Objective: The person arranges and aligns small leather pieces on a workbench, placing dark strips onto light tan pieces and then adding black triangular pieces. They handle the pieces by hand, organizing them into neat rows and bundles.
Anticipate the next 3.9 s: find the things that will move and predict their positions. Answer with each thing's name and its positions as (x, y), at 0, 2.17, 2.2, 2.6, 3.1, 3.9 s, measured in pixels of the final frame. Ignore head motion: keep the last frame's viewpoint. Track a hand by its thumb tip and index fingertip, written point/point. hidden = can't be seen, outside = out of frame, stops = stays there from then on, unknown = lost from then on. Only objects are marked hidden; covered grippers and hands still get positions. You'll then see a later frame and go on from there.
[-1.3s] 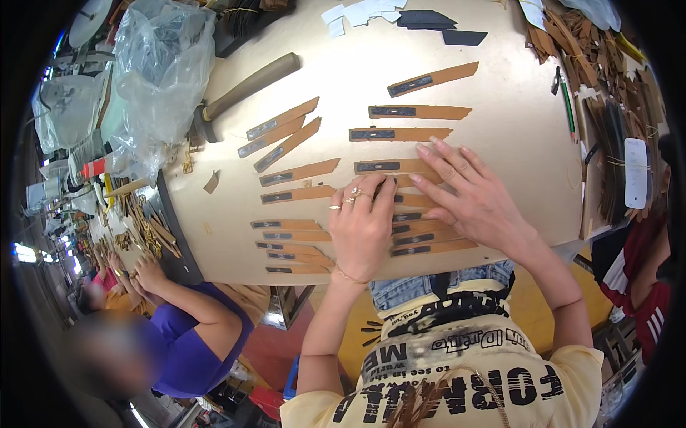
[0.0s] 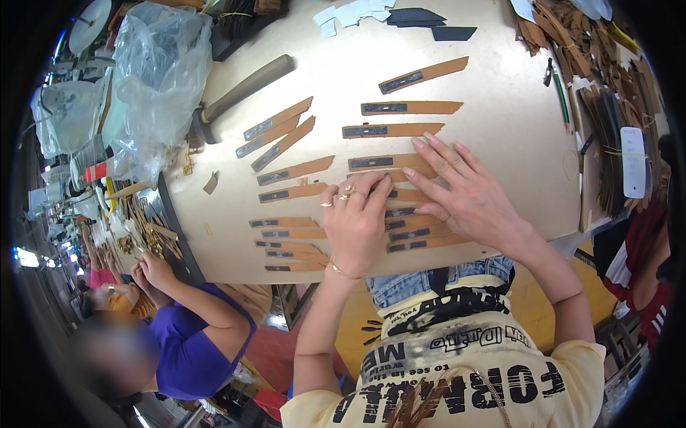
clear tape backing film scraps: hidden (333, 179) (334, 182) (267, 198) hidden hidden
left hand: (380, 192)/(383, 177) (319, 187)/(324, 178) (317, 188)/(321, 177) (282, 197)/(278, 187) (383, 214)/(392, 191) (386, 211)/(394, 193)

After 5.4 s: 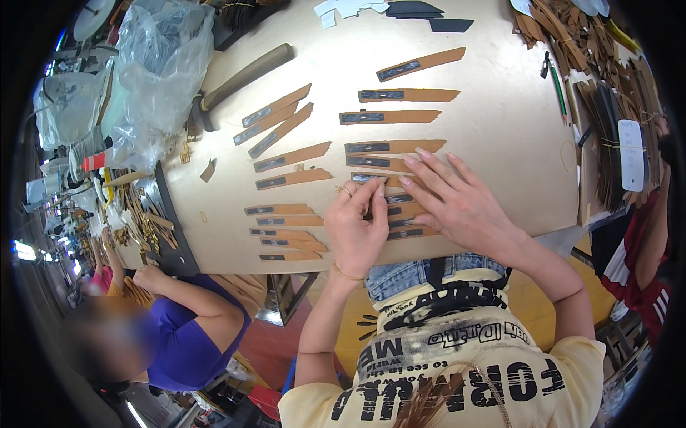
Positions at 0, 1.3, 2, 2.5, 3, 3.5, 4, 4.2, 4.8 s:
left hand: (381, 191)/(380, 179) (384, 198)/(392, 179) (290, 189)/(303, 186) (399, 209)/(388, 225) (402, 217)/(407, 195) (395, 202)/(394, 188) (401, 200)/(399, 189) (361, 198)/(361, 193) (383, 225)/(383, 219)

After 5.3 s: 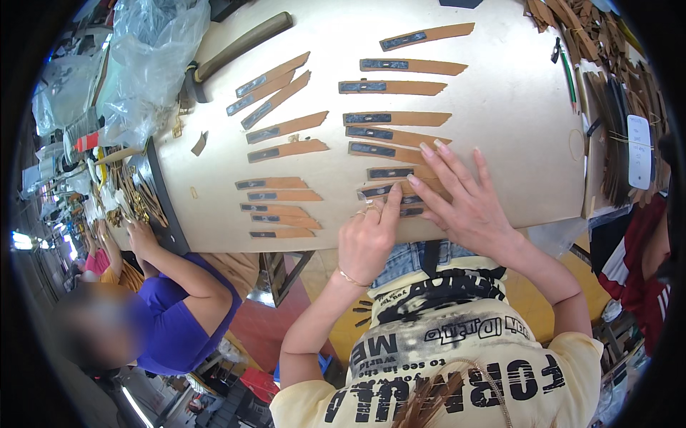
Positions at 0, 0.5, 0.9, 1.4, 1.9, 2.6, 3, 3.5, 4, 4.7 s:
left hand: (387, 207)/(398, 186) (393, 199)/(394, 185) (394, 220)/(399, 187) (391, 203)/(395, 183) (388, 208)/(397, 180) (356, 190)/(364, 185) (303, 216)/(306, 239) (412, 216)/(421, 196) stops
right hand: (426, 215)/(413, 180) (430, 219)/(420, 193) (430, 220)/(420, 192) (427, 216)/(419, 193) (430, 218)/(419, 194) (427, 220)/(417, 195) (439, 221)/(425, 199) (462, 208)/(448, 188) stops

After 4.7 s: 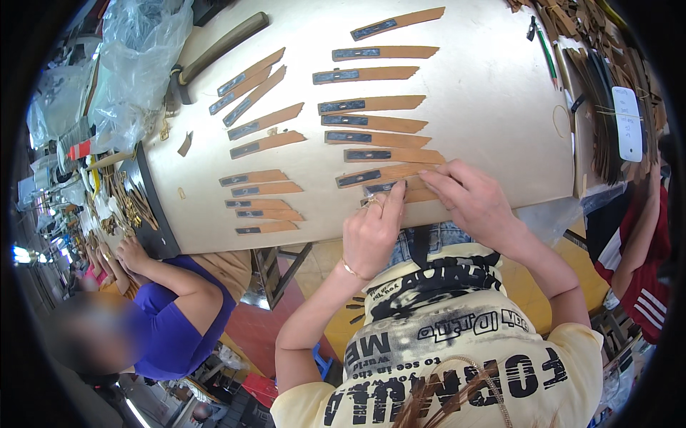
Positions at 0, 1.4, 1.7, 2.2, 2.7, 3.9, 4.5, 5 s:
left hand: (394, 202)/(401, 179) (393, 214)/(396, 208) (388, 224)/(402, 191) (392, 209)/(401, 191) (308, 214)/(307, 205) (543, 208)/(546, 202) (252, 100)/(248, 91) (263, 99)/(261, 83)
right hand: (442, 195)/(427, 176) (447, 201)/(426, 177) (448, 208)/(426, 182) (445, 205)/(421, 180) (441, 209)/(419, 182) (570, 212)/(571, 209) (347, 112)/(333, 70) (287, 108)/(282, 72)

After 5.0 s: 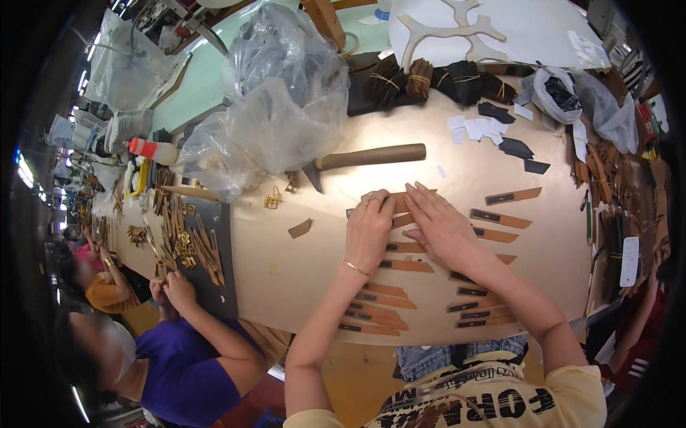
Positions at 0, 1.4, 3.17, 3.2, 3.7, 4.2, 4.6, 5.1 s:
tan leather strip with dark insert: (400, 221) (400, 221) (400, 221) (400, 221) (400, 221) (400, 221) (394, 222) (384, 221)
left hand: (387, 214)/(390, 200) (377, 216)/(375, 211) (373, 219)/(364, 211) (381, 217)/(372, 208) (302, 208)/(304, 213) (378, 228)/(377, 230) (390, 233)/(391, 224) (345, 223)/(345, 221)

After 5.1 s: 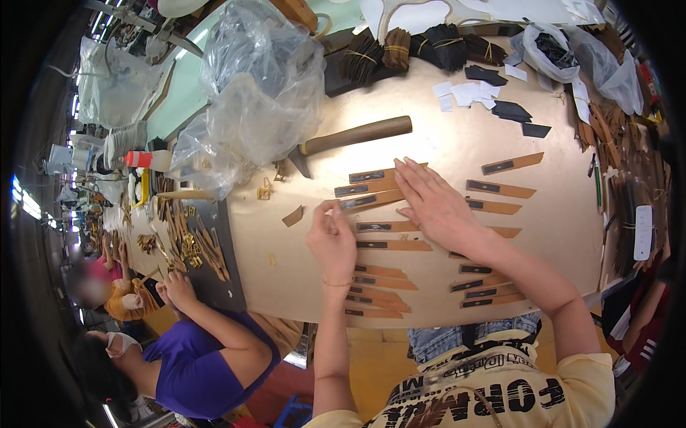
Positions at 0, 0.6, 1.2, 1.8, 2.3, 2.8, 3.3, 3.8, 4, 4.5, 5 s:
left hand: (337, 206)/(338, 204) (322, 210)/(326, 208) (331, 236)/(329, 252) (384, 250)/(391, 221) (361, 230)/(364, 228) (388, 239)/(376, 214) (302, 221)/(308, 222) (374, 225)/(376, 216) (358, 220)/(360, 216) (291, 258)/(297, 279) (344, 284)/(344, 274)
right hand: (401, 210)/(399, 173) (398, 230)/(389, 191) (414, 258)/(400, 219) unknown

